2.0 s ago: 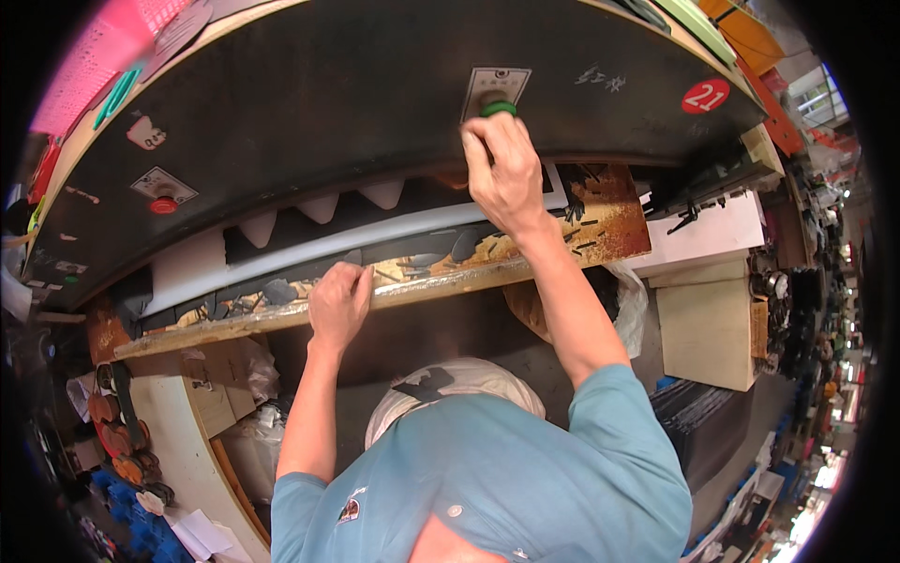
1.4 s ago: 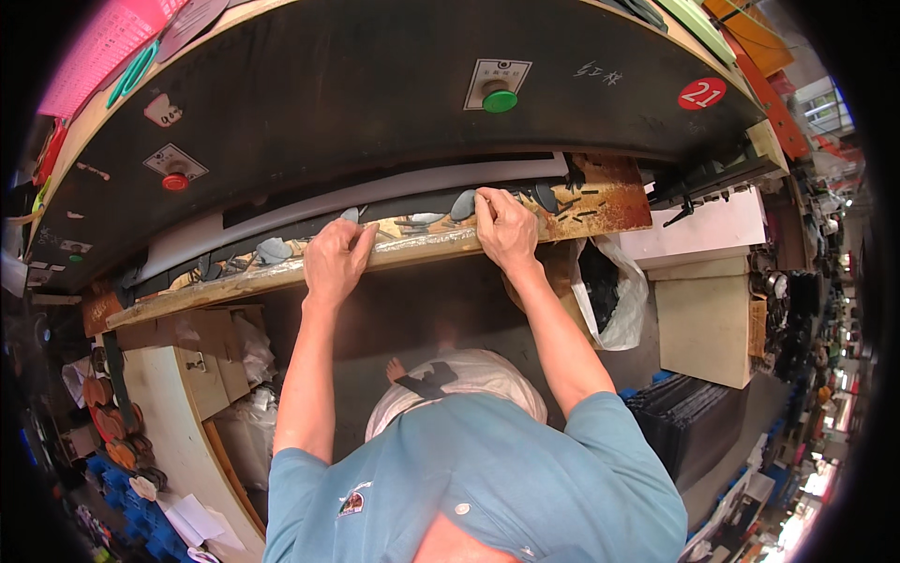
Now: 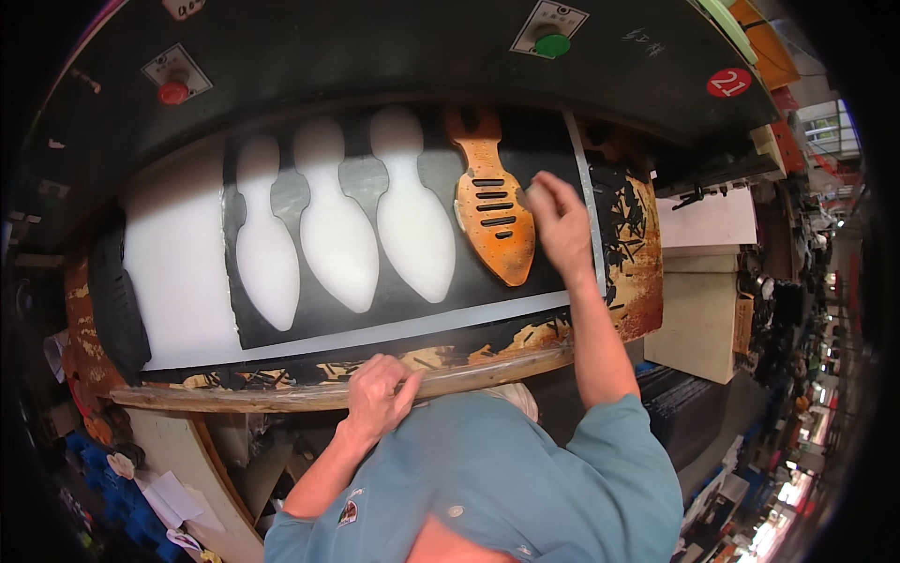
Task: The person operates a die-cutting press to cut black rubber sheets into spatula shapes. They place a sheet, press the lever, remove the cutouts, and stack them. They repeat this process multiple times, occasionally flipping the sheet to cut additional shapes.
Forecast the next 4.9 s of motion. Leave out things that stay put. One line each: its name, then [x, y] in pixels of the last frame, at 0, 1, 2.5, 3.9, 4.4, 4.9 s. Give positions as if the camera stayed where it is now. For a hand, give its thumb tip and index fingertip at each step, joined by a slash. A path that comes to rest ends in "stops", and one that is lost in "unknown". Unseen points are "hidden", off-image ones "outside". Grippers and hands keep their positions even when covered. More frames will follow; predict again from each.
orange cutting die: [489, 200] [541, 211] [550, 234] [605, 216] [539, 184] [544, 194]
black slotted rubber cutout: hidden [514, 205] [156, 258] stops
left hand: [419, 371]/[408, 378] [560, 316]/[525, 235] [331, 193]/[317, 158] [552, 330]/[558, 310] [484, 283]/[495, 262] [444, 361]/[444, 360]
right hand: [532, 195]/[540, 174] [559, 277]/[545, 224] [558, 310]/[559, 247] [597, 282]/[613, 230] [533, 246]/[554, 195] [536, 250]/[566, 206]

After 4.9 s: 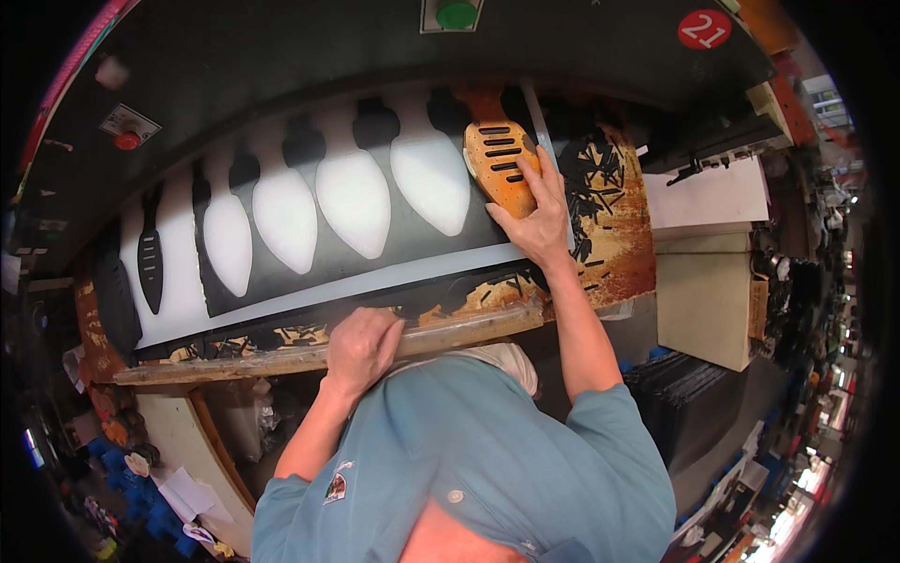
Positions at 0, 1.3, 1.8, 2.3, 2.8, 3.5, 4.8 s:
orange cutting die: [498, 149] [512, 165] [512, 165] [480, 139] [529, 151] [513, 183] [530, 171]
black slotted rubber cutout: hidden hidden hidden hidden hidden [457, 213] [372, 195]
sliding wooden tray with white cutting board: [359, 232] [374, 249] [364, 240] [342, 227] stops
left hand: [395, 326]/[392, 325] [388, 292]/[375, 297] [395, 311]/[382, 321] [446, 264]/[442, 247] [469, 252]/[466, 212] [405, 228]/[419, 231] [312, 247]/[327, 241]
right hand: [493, 207]/[519, 157] [464, 269]/[462, 268] [471, 279]/[472, 274] [467, 191]/[498, 131] [541, 179]/[534, 141] [537, 210]/[511, 177] [460, 174]/[480, 140]

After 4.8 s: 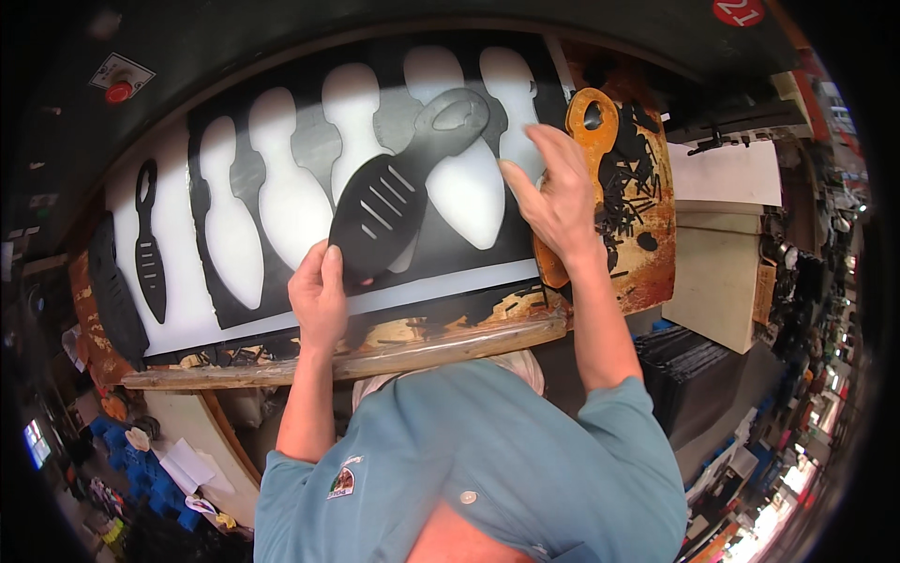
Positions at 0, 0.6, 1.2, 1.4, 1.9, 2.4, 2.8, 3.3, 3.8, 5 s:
orange cutting die: [584, 172] [584, 172] [584, 172] [584, 172] [584, 172] [584, 172] [592, 175] [604, 171] [588, 164] [708, 214]
black rubber sheet: [366, 169] [366, 169] [366, 169] [366, 169] [366, 169] [366, 169] [366, 169] [366, 169] [366, 169] [386, 161]
black slotted rubber cutout: [401, 186] [397, 208] [390, 214] [380, 230] [322, 211] [136, 254] [146, 235] [154, 224] [149, 231] hidden
left hand: [334, 249]/[349, 239] [340, 263]/[348, 248] [316, 243]/[324, 230] [300, 251]/[306, 239] [269, 264]/[271, 249] [135, 287]/[130, 282] [140, 278]/[141, 272] [178, 257]/[147, 260] [153, 269]/[131, 266] [424, 287]/[412, 256]
right hand: [506, 169]/[529, 131] [456, 156]/[455, 120] [503, 183]/[467, 131] [510, 224]/[462, 146] [492, 221]/[481, 179] [535, 232]/[536, 210] [574, 214]/[605, 191] [625, 184]/[642, 172] [559, 205]/[608, 172] [731, 302]/[703, 196]

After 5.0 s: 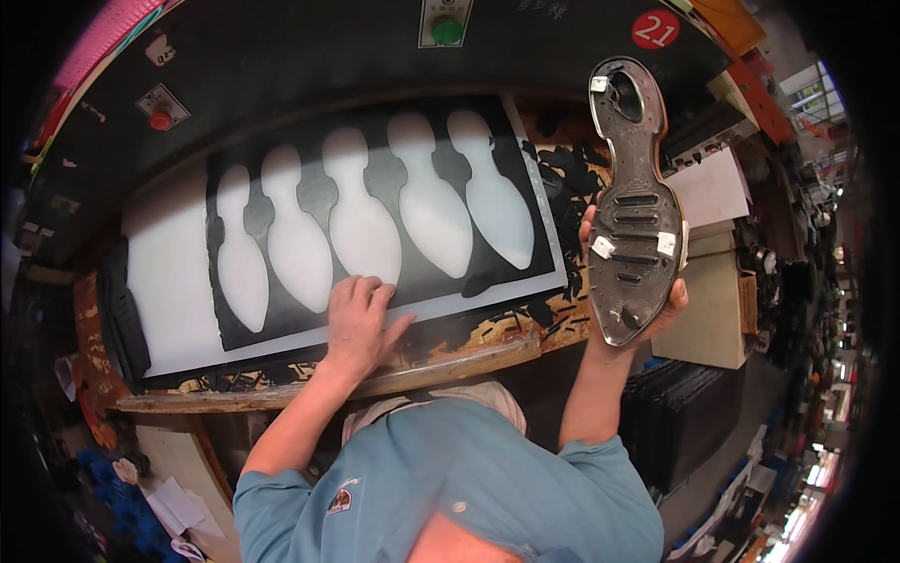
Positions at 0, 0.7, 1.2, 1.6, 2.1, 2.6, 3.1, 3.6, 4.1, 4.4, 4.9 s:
orange cutting die: [634, 208] [560, 204] [517, 215] [461, 235] [459, 253] [459, 253] [459, 253] [473, 247] [281, 230] [248, 235] [248, 235]
black rubber sheet: [373, 214] [355, 236] [364, 257] [377, 266] [373, 249] [376, 257] [374, 258] [345, 258] [366, 235] [373, 239] [373, 239]
left hand: [407, 318]/[395, 289] [411, 351]/[389, 339] [450, 444]/[424, 449] [439, 451]/[415, 456] [377, 413]/[380, 403] [230, 319]/[212, 316] [230, 315]/[212, 311] [235, 306]/[223, 297] [238, 308]/[231, 302] [239, 309]/[232, 304] [233, 318]/[230, 314]
right hand: [675, 280]/[635, 200] [558, 240]/[575, 202] [525, 260]/[536, 207] [459, 304]/[472, 245] [538, 262]/[556, 239] [551, 294]/[559, 308] [541, 304]/[564, 265] [482, 328]/[497, 270] [305, 315]/[308, 257] [255, 302]/[248, 256] [256, 312]/[250, 247]

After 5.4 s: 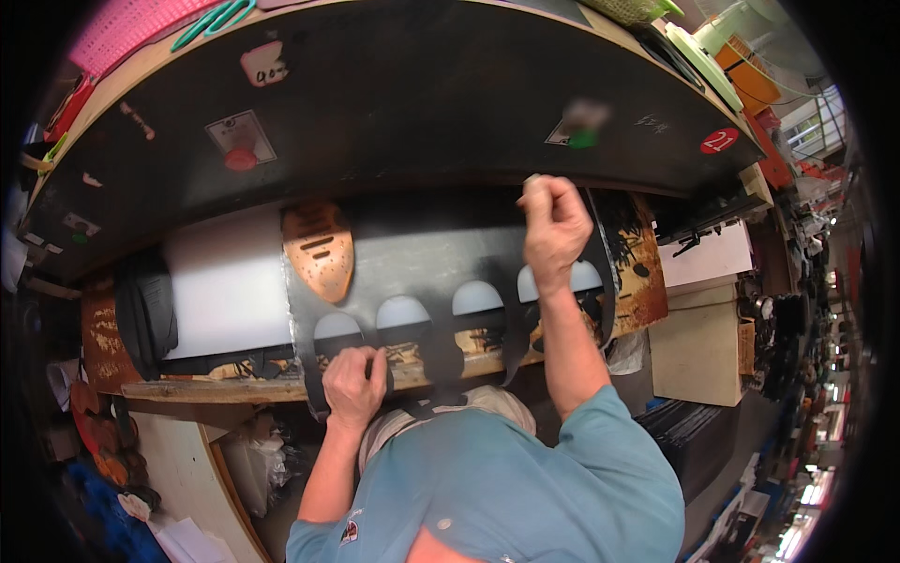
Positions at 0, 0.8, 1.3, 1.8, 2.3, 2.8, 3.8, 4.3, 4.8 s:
orange cutting die: [318, 245] [318, 245] [318, 245] [318, 245] [318, 245] [318, 245] [394, 189] [426, 192] [473, 205]
black slotted rubber cutout: hidden hidden hidden hidden hidden hidden hidden [415, 200] [318, 255]
sliding wooden tray with white cutting board: [387, 289] [388, 262] [376, 223] [372, 218] [368, 226] [382, 255] [377, 272] stops
left hand: [380, 352]/[371, 357] [361, 319]/[346, 328] [341, 308]/[327, 317] [327, 307]/[313, 320] [321, 314]/[309, 327] [360, 334]/[347, 347] [344, 264]/[337, 240] [436, 255]/[430, 232] [294, 310]/[292, 295]
right hand: [527, 185]/[522, 188] [515, 275]/[519, 278] [496, 281]/[497, 286] [474, 294]/[476, 292] [469, 314]/[470, 306] [522, 310]/[523, 310] [398, 218]/[399, 186] [452, 220]/[430, 201] [484, 257]/[489, 209]

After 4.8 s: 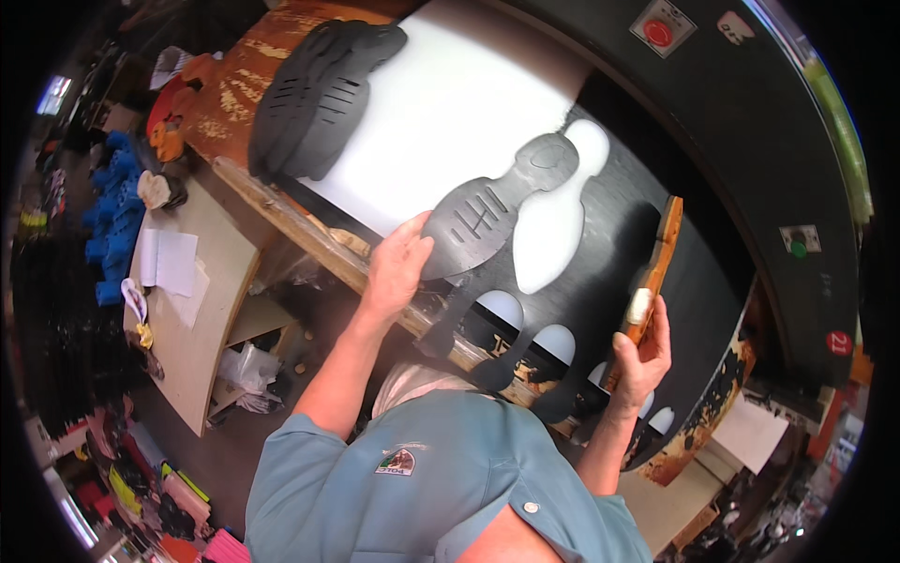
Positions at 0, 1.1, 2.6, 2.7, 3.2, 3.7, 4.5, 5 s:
orange cutting die: [648, 289] [624, 286] stops
black slotted rubber cutout: [492, 204] [518, 262] [363, 92] [363, 94] [356, 97] [422, 47] [330, 83] [405, 149]
stack of black rubber cutouts: [316, 101] [316, 101] [325, 103] [325, 104] [320, 107] [323, 105] [314, 89] [406, 126]
left hand: [433, 237]/[439, 215] [502, 255]/[532, 243] [291, 86]/[298, 94] [292, 87]/[299, 92] [295, 92]/[307, 89] [295, 91]/[309, 93] [282, 98]/[299, 73] [352, 134]/[386, 66]
right hand: [617, 336]/[654, 296] [572, 199]/[565, 185] [343, 125]/[387, 91] [349, 114]/[407, 98] [334, 113]/[351, 110] [429, 38]/[438, 26] [302, 117]/[380, 79] [403, 183]/[450, 157]

